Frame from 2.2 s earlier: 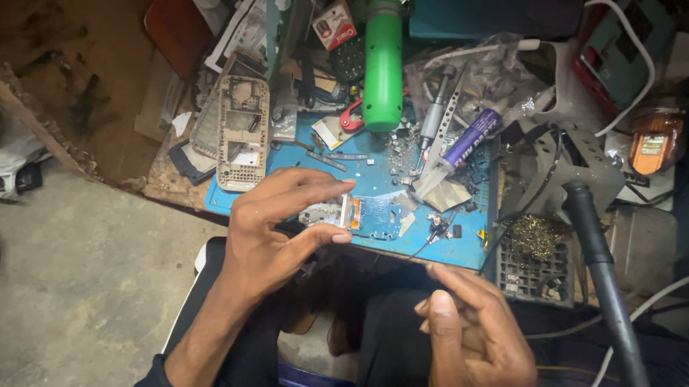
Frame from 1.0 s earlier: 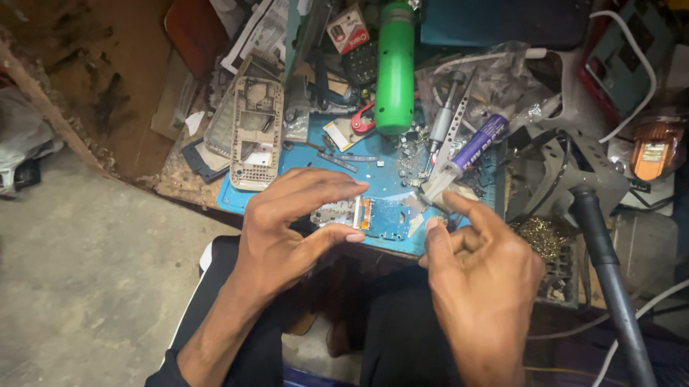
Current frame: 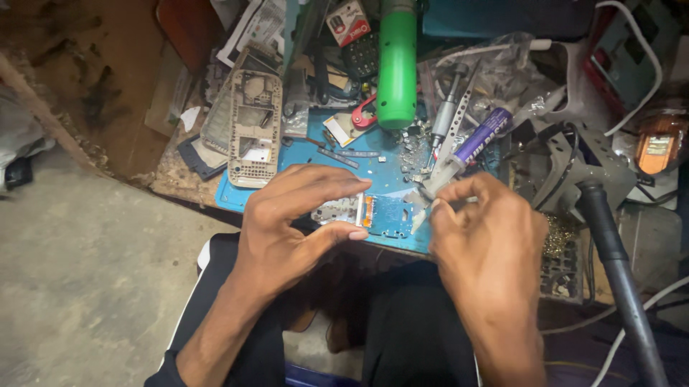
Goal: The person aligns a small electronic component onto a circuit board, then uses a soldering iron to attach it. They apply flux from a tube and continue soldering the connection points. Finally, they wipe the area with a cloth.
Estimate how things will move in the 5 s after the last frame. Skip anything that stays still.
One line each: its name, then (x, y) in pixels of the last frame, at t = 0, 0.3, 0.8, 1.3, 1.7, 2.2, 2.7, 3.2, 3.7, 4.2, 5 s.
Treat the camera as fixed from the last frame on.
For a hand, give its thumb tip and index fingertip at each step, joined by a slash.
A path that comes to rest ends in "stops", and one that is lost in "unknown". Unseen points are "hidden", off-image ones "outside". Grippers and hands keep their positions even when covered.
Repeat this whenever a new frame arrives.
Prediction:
small beige cloth: (459, 202) (433, 227) (440, 229) (454, 228) (437, 262) (457, 266) (437, 227) (410, 222) (389, 238) (391, 244) (397, 230)
purple flux paste syringe: (472, 148) (454, 179) (466, 171) stops
right hand: (444, 205)/(446, 199) (440, 232)/(451, 226) (432, 250)/(450, 216) (455, 232)/(469, 211) (442, 253)/(429, 234) (433, 254)/(435, 231) (444, 228)/(444, 203) (417, 225)/(429, 209) (400, 242)/(408, 225) (410, 241)/(429, 235) (400, 253)/(411, 227)

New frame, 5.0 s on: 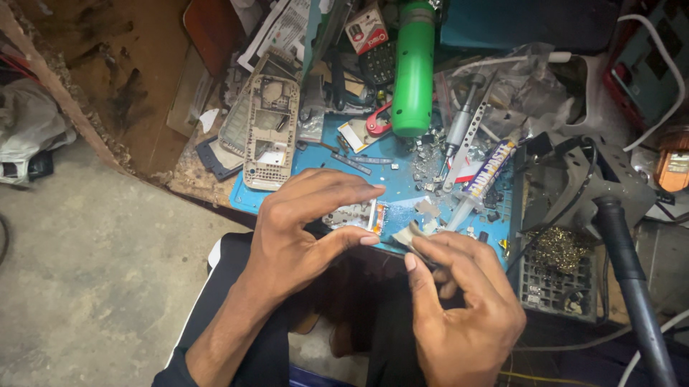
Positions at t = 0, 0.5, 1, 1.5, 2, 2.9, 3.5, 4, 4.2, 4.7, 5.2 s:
small beige cloth: (410, 236) (421, 244) (414, 240) (400, 237) (384, 237) (386, 235) (383, 236) (383, 222) (381, 237) (382, 216) (380, 220)
right hand: (412, 259)/(424, 233) (432, 257)/(441, 250) (426, 255)/(431, 238) (409, 256)/(419, 240) (399, 251)/(412, 235) (404, 244)/(420, 232) (403, 247)/(413, 233) (398, 239)/(407, 224) (402, 252)/(408, 236) (395, 235)/(404, 219) (392, 239)/(396, 223)

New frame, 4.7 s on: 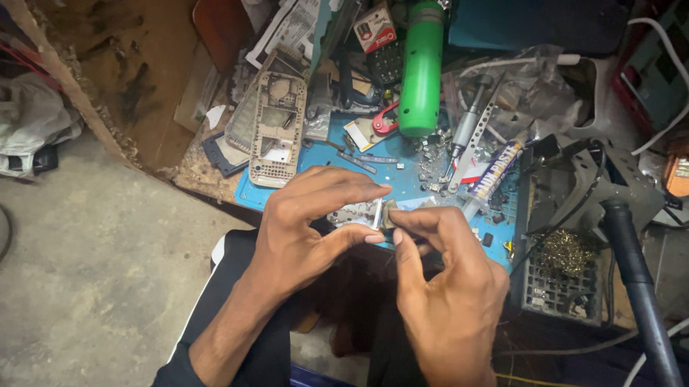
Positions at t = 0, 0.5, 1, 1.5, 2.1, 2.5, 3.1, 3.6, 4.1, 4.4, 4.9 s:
small beige cloth: (389, 214) (386, 217) (385, 228) (384, 246) (403, 209) (390, 207) (390, 212) (387, 220) (394, 235) (420, 221) (390, 210)
right hand: (401, 233)/(411, 217) (398, 237)/(402, 221) (397, 248)/(399, 232) (399, 259)/(404, 246) (421, 230)/(429, 218) (403, 224)/(409, 210) (405, 233)/(405, 214) (402, 246)/(400, 228) (414, 258)/(418, 245) (439, 240)/(448, 228) (400, 231)/(403, 214)

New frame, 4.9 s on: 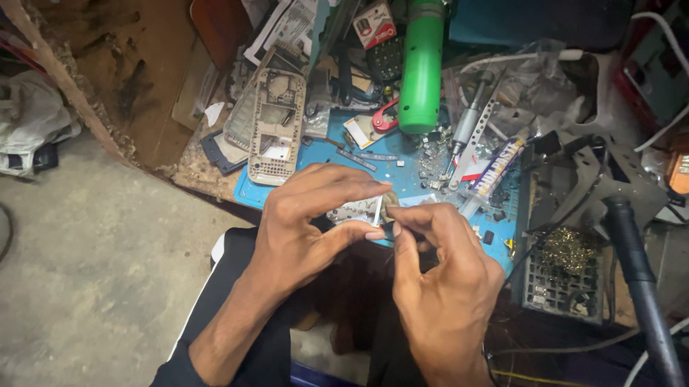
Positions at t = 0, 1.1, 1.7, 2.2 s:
small beige cloth: (390, 206) (386, 215) (385, 228) (427, 227)
right hand: (400, 227)/(404, 211) (401, 241)/(400, 222) (398, 251)/(404, 241) (441, 253)/(454, 246)

